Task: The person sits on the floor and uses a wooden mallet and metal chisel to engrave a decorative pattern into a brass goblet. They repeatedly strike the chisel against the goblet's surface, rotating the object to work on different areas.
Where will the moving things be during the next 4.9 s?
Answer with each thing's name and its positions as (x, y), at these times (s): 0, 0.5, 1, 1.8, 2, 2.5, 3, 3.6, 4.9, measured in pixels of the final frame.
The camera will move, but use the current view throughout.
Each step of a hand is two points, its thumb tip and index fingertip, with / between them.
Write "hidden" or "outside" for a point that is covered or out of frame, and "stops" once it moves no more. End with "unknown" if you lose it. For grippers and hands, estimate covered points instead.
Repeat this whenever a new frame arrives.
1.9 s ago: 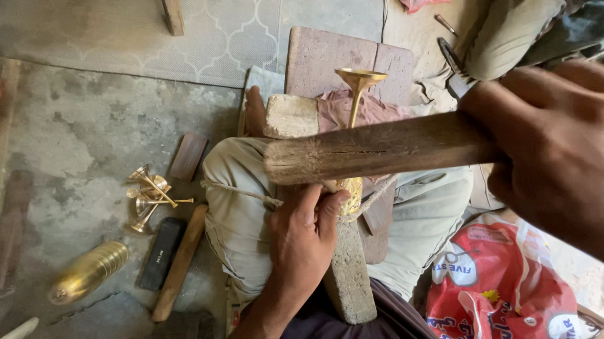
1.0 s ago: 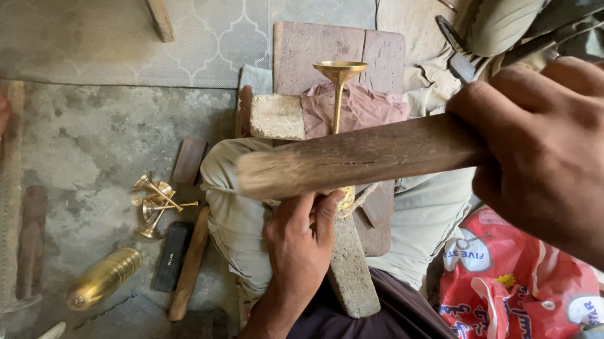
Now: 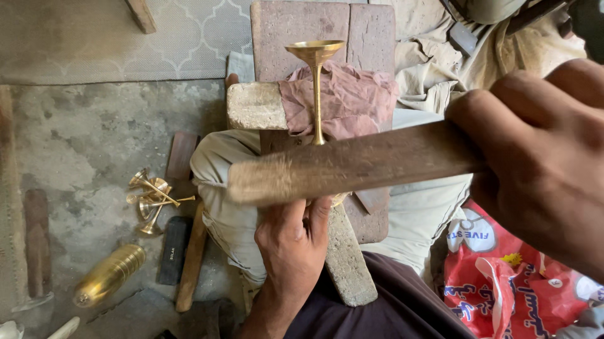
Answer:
wooden mallet: (415, 153) (447, 173) (522, 108) (536, 151) (540, 163) (551, 234) outside (548, 233) (491, 174)
metal chisel: hidden (270, 191) (264, 175) (360, 159) (366, 169) (363, 197) (365, 180) (365, 196) (322, 189)
left hand: (325, 201)/(311, 195) (296, 194)/(285, 189) (291, 185)/(272, 168) (342, 163)/(367, 142) (337, 157)/(376, 152) (338, 181)/(366, 181) (342, 173)/(359, 165) (344, 176)/(369, 178) (304, 167)/(323, 175)
right hand: (481, 154)/(457, 112) (494, 177)/(498, 148) (498, 181)/(498, 177) (525, 183)/(541, 170) (541, 192)/(553, 185) (499, 212)/(522, 207) (575, 210)/(583, 211) (501, 213)/(516, 216) (479, 204)/(496, 196)

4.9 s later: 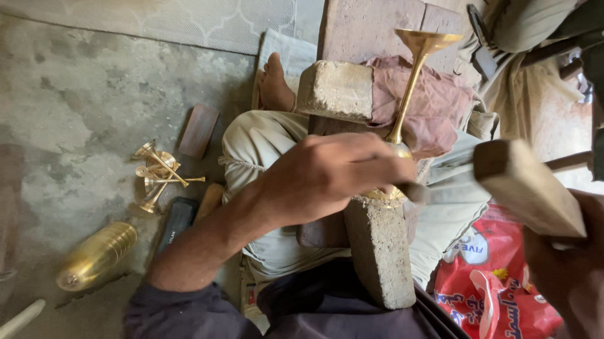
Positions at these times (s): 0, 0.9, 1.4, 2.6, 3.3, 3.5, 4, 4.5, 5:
wooden mallet: (540, 196) (485, 120) (488, 126) (539, 141) (505, 197) (492, 203) (532, 118) (448, 112) outside
metal chisel: (408, 188) (387, 162) (379, 157) (414, 175) (413, 187) (411, 193) (383, 166) (379, 166) (324, 153)
engraved brass goblet: (395, 139) (395, 139) (395, 139) (395, 139) (395, 139) (395, 139) (395, 139) (395, 139) (427, 143)
left hand: (388, 162)/(413, 174) (397, 180)/(388, 152) (393, 170)/(379, 161) (381, 177)/(413, 161) (385, 180)/(412, 178) (383, 185)/(406, 184) (397, 186)/(391, 163) (395, 186)/(380, 169) (351, 166)/(332, 147)
right hand: (526, 223)/(538, 217) (446, 186)/(470, 143) (546, 147)/(553, 91) (492, 215)/(498, 193) (488, 216)/(496, 196) (487, 213)/(497, 193) (475, 187)/(491, 165) (493, 150)/(517, 122) (460, 56)/outside

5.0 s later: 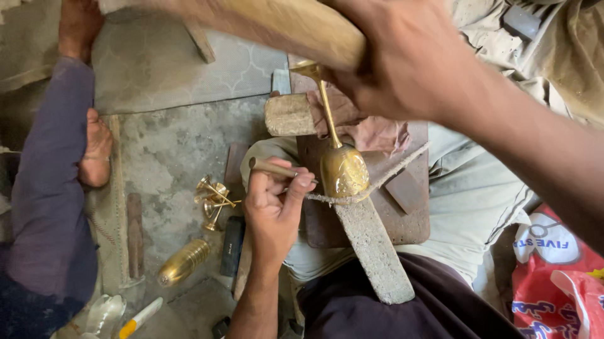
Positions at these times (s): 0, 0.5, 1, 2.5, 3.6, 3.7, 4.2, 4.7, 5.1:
wooden mallet: (297, 26) (263, 58) (558, 135) (571, 155) outside outside outside outside outside
metal chisel: (279, 170) (294, 142) (387, 124) (400, 148) (383, 140) (386, 138) (389, 137) (370, 133) (355, 131)
engraved brass goblet: (338, 148) (337, 148) (322, 112) stops
left hand: (304, 177)/(290, 164) (313, 153)/(304, 140) (381, 149)/(380, 125) (365, 139)/(402, 139) (356, 142)/(387, 127) (359, 149)/(383, 130) (370, 149)/(390, 110) (363, 152)/(370, 118) (357, 156)/(346, 134)
right hand: (333, 73)/(322, 9) (341, 101)/(344, 53) (511, 198)/(529, 184) (555, 178)/(567, 156) outside outside outside outside outside

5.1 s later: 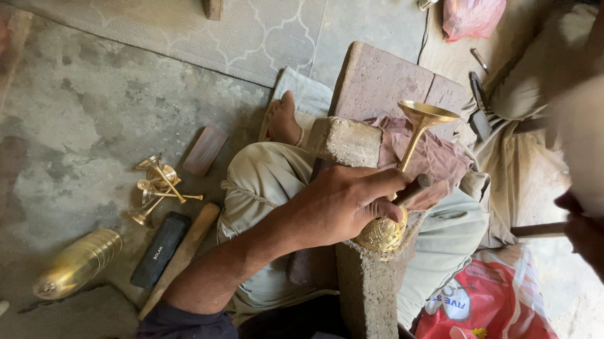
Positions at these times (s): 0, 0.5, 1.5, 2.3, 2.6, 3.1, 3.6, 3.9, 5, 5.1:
wooden mallet: (580, 151) (521, 230) (459, 209) (532, 231) (473, 223) (539, 197) (489, 198) (480, 192) (471, 200) (519, 174)
metal chisel: (409, 192) (402, 208) (406, 194) (438, 200) (413, 202) (417, 198) (407, 196) (397, 198) (372, 198) (377, 200)
left hand: (398, 216)/(400, 193) (388, 221)/(417, 202) (402, 219)/(401, 188) (402, 215)/(438, 194) (393, 214)/(418, 194) (385, 209)/(427, 185) (397, 210)/(416, 188) (391, 212)/(405, 186) (386, 220)/(389, 197) (385, 218)/(387, 194)
right hand: (545, 227)/(554, 221) (524, 239)/(566, 227) (434, 252)/(449, 225) (482, 257)/(509, 239) (495, 244)/(505, 226) (492, 237)/(496, 224) (502, 222)/(503, 203) (510, 209)/(508, 184) (536, 212)/(524, 175) (540, 212)/(530, 176)

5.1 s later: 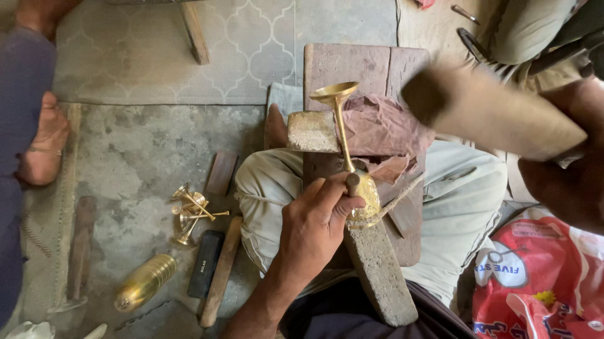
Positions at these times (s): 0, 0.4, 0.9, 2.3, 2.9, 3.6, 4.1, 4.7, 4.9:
wooden mallet: (510, 118) (478, 124) (494, 115) (449, 157) (325, 59) (298, 89) (407, 97) (450, 146) (447, 142)
metal chisel: (352, 185) (342, 183) (349, 190) hidden (307, 203) (309, 206) (335, 178) hidden hidden
engraved brass goblet: (350, 165) (350, 165) (350, 165) (350, 165) (353, 162) (347, 189) (349, 138) stops
left hand: (365, 199)/(359, 176) (358, 194)/(345, 177) (359, 202)/(348, 185) (357, 208)/(350, 200) (323, 212)/(314, 203) (328, 214)/(317, 207) (362, 183)/(346, 175) (356, 184)/(341, 196) (360, 189)/(350, 192)
right hand: (550, 152)/(520, 116) (552, 143)/(527, 115) (551, 155)/(520, 119) (524, 159)/(492, 123) (371, 113)/(383, 60) (292, 78)/(295, 63) (456, 149)/(475, 90) (529, 136)/(485, 81) (533, 137)/(503, 84)

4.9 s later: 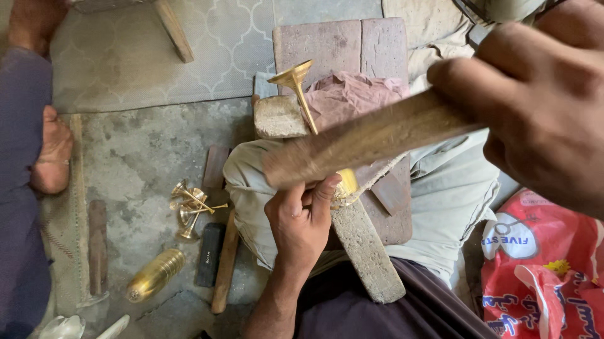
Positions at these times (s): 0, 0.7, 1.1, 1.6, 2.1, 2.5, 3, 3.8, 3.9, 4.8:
wooden mallet: (406, 127) (425, 120) (428, 90) (446, 120) (447, 100) (453, 116) (439, 115) (458, 122) (461, 117) (506, 78)
metal chisel: hidden hidden (328, 168) (339, 161) (351, 153) (347, 165) (330, 166) (361, 157) (364, 152) (260, 155)
left hand: (334, 180)/(326, 184) (342, 177)/(328, 169) (350, 177)/(335, 169) (361, 171)/(351, 159) (368, 165)/(354, 157) (361, 172)/(350, 163) (345, 179)/(330, 170) (373, 167)/(357, 155) (374, 168)/(361, 151) (279, 156)/(266, 148)
right hand: (495, 115)/(450, 62) (494, 114)/(467, 70) (502, 124)/(482, 73) (507, 116)/(496, 74) (487, 121)/(480, 80) (495, 127)/(479, 90) (494, 133)/(480, 97) (500, 130)/(500, 100) (500, 132)/(497, 104) (502, 146)/(494, 122)

